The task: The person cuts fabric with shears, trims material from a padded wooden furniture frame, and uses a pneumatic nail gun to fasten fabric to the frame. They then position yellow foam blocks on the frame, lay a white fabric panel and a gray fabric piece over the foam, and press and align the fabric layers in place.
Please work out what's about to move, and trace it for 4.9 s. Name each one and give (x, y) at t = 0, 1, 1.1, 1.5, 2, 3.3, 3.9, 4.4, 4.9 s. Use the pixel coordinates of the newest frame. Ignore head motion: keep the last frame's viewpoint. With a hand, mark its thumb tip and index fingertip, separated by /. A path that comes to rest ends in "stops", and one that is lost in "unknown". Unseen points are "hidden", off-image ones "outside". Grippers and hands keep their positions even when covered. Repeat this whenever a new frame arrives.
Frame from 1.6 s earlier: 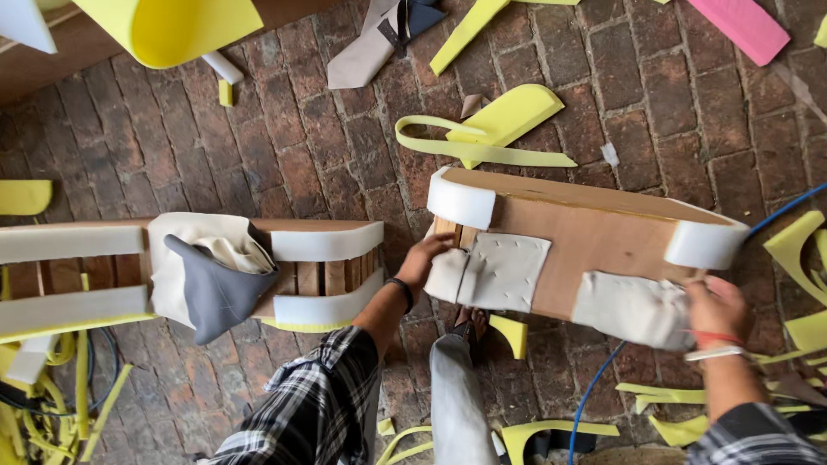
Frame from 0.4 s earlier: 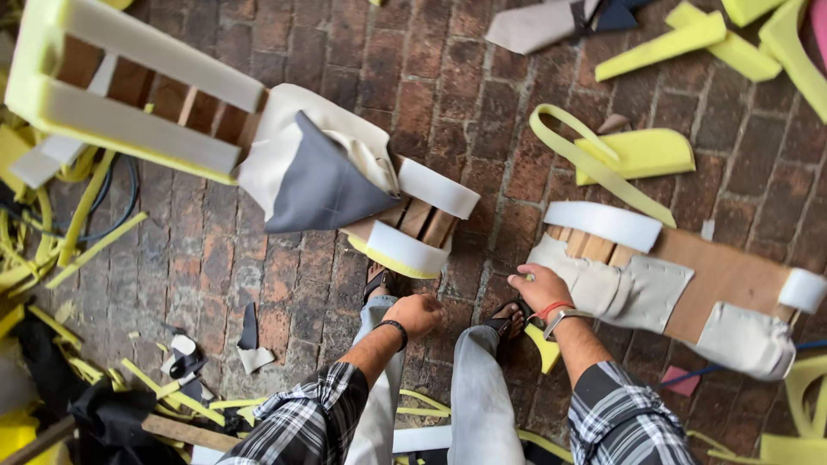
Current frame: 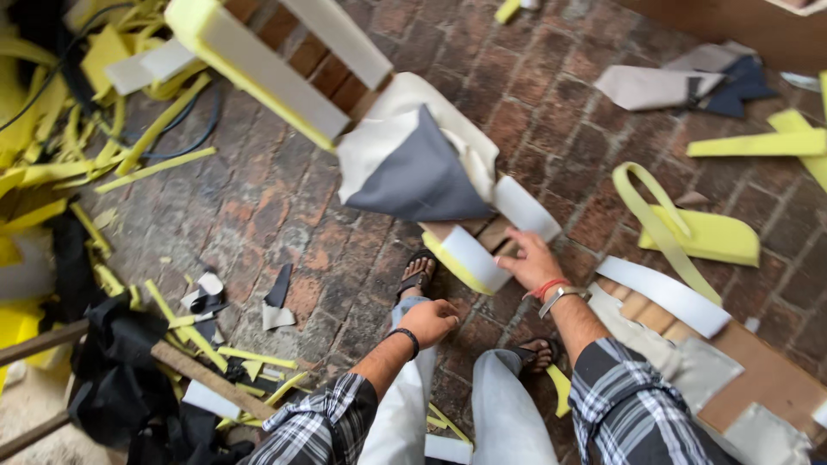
large cream fabric piece with gray backing: (416, 161) (247, 330) (190, 395) outside outside outside stops
left hand: (455, 320)/(457, 315) (218, 369)/(226, 359) outside/(163, 446) outside outside outside outside outside outside
right hand: (495, 260)/(511, 227) (249, 389)/(284, 387) (242, 410)/(253, 404) outside outside outside outside outside outside

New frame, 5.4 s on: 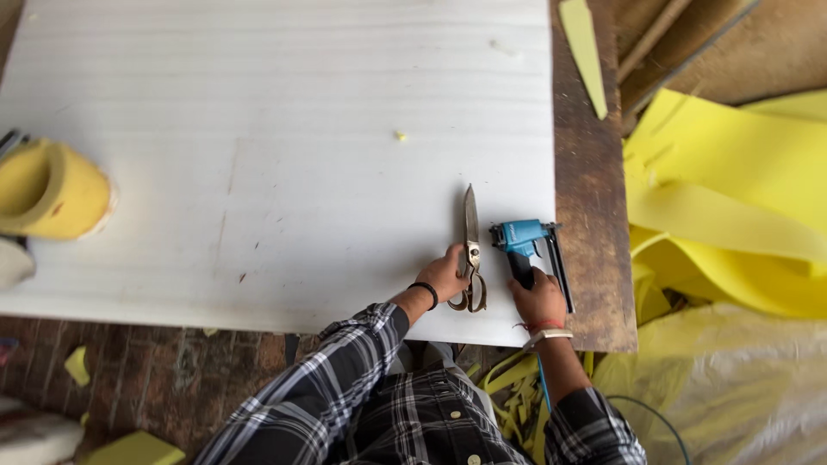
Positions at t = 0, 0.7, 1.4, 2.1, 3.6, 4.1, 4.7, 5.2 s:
large cream fabric piece with gray backing: (10, 261) (10, 261) (10, 261) outside outside stops
large metal shears: (472, 253) (399, 223) hidden hidden hidden hidden hidden hidden
yellow foam-wrapped can: (49, 190) (49, 190) (49, 190) outside outside outside hidden hidden
left hand: (468, 282)/(459, 244) (184, 320)/(186, 309) (64, 304)/(64, 292) outside outside outside outside outside
right hand: (509, 278)/(534, 264) (234, 306)/(237, 288) (49, 220)/(102, 177) (3, 118)/(34, 105) (17, 292)/(33, 287) (8, 286)/(31, 281) outside outside

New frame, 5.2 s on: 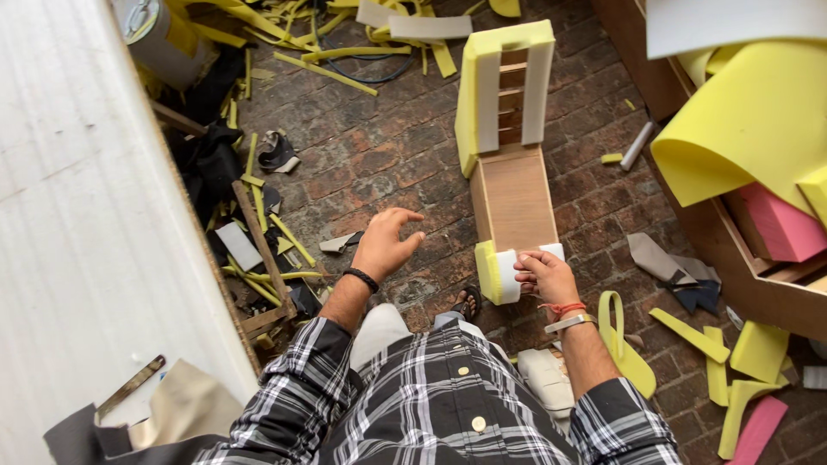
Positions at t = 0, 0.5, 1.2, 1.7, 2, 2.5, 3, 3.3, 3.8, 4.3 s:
wooden frame padded with yellow foam: (510, 168) (510, 168) (510, 168) (524, 183) (540, 179) (550, 178) (546, 167) (523, 121) outside outside
left hand: (421, 237)/(418, 221) (447, 184)/(446, 175) (464, 108)/(450, 96) (474, 105)/(471, 103) (504, 85)/(495, 63) (535, 73)/(528, 65) (528, 47)/(526, 46) outside unknown
right hand: (520, 252)/(516, 252) (517, 205)/(514, 206) (478, 266)/(485, 273) (482, 294)/(523, 297) (516, 303)/(549, 330) (559, 322)/(553, 329) (568, 324)/(562, 316) (578, 293)/(573, 284) (487, 89)/(467, 83) (166, 4)/(174, 16)

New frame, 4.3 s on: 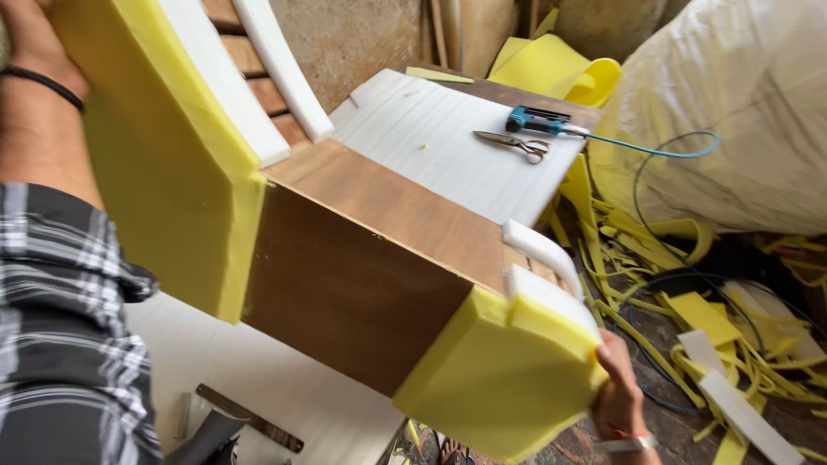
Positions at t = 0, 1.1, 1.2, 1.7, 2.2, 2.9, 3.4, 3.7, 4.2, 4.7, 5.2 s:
wooden frame padded with yellow foam: (329, 252) (344, 210) (324, 217) (307, 212) (328, 227) stops
large cream fabric piece with gray backing: (207, 439) (207, 439) (207, 439) (207, 439) (207, 439) outside (144, 256) (328, 119) (353, 177) (366, 233) (246, 132)
left hand: outside (396, 310)/(352, 318) (366, 320)/(328, 323) (359, 367)/(322, 368) outside (5, 446)/outside (123, 371)/(117, 356) (290, 305)/(228, 283) (258, 241)/(258, 225) (336, 360)/(327, 351) (163, 164)/(122, 153)
right hand: (603, 347)/(588, 327) (480, 211)/(465, 201) (456, 239)/(449, 218) (427, 259)/(418, 227) (322, 384)/(303, 367) (118, 459)/(109, 387) (200, 97)/(161, 87) (403, 84)/(385, 76) (477, 133)/(469, 134) (471, 149)/(466, 151) (312, 46)/(307, 34)

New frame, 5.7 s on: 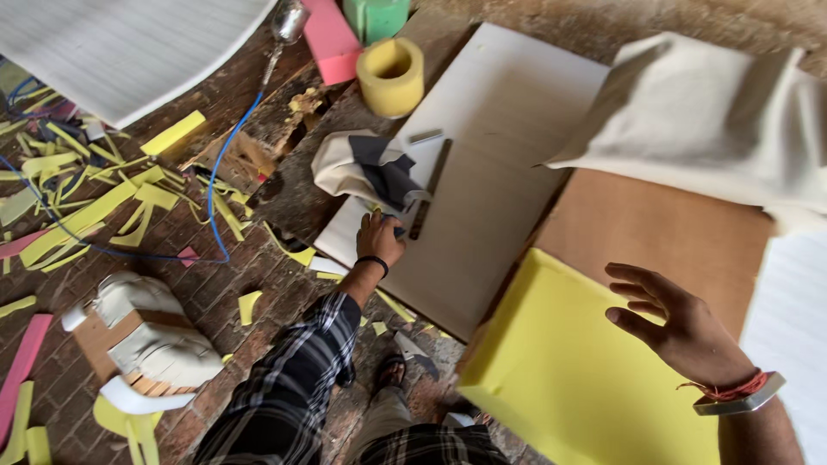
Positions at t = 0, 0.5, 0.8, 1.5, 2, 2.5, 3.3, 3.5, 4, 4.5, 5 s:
smaller cream fabric piece with gray backing: (364, 168) (364, 169) (391, 154) (426, 335) (469, 436) outside outside outside outside outside (603, 401)
left hand: (407, 241)/(404, 221) (413, 218)/(407, 182) (390, 128)/(387, 111) (398, 309)/(404, 310) (350, 292)/(355, 280) (498, 268)/(503, 246) (414, 351)/(417, 353) (397, 361)/(387, 370) outside outside (400, 397)/(415, 354)
right hand: (610, 313)/(610, 268) (435, 333)/(438, 288) (425, 311)/(455, 262) (507, 350)/(514, 338) outside outside outside outside outside outside outside/(630, 437)

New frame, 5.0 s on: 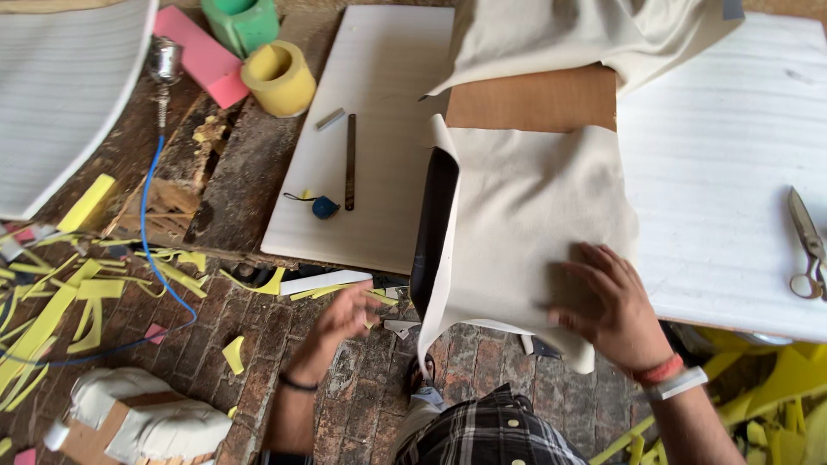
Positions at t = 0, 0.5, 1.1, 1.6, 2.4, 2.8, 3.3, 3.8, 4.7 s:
smaller cream fabric piece with gray backing: (523, 232) (532, 236) (509, 239) (533, 278) (526, 256) (522, 249) (514, 249) (514, 236) (528, 310)
left hand: (367, 312)/(374, 282) (459, 286)/(442, 270) (390, 266)/(392, 265) (381, 286)/(381, 282) (559, 235)/(570, 192) (532, 291)/(539, 237) (450, 156)/(427, 152) (422, 181)/(413, 150) (427, 343)/(438, 344)
right hand: (549, 319)/(560, 257) (625, 343)/(623, 323) (618, 300)/(634, 284) (738, 367)/(741, 357) (558, 329)/(564, 298) (545, 299)/(553, 256) (578, 195)/(581, 164) (658, 190)/(661, 181) (640, 366)/(656, 333)

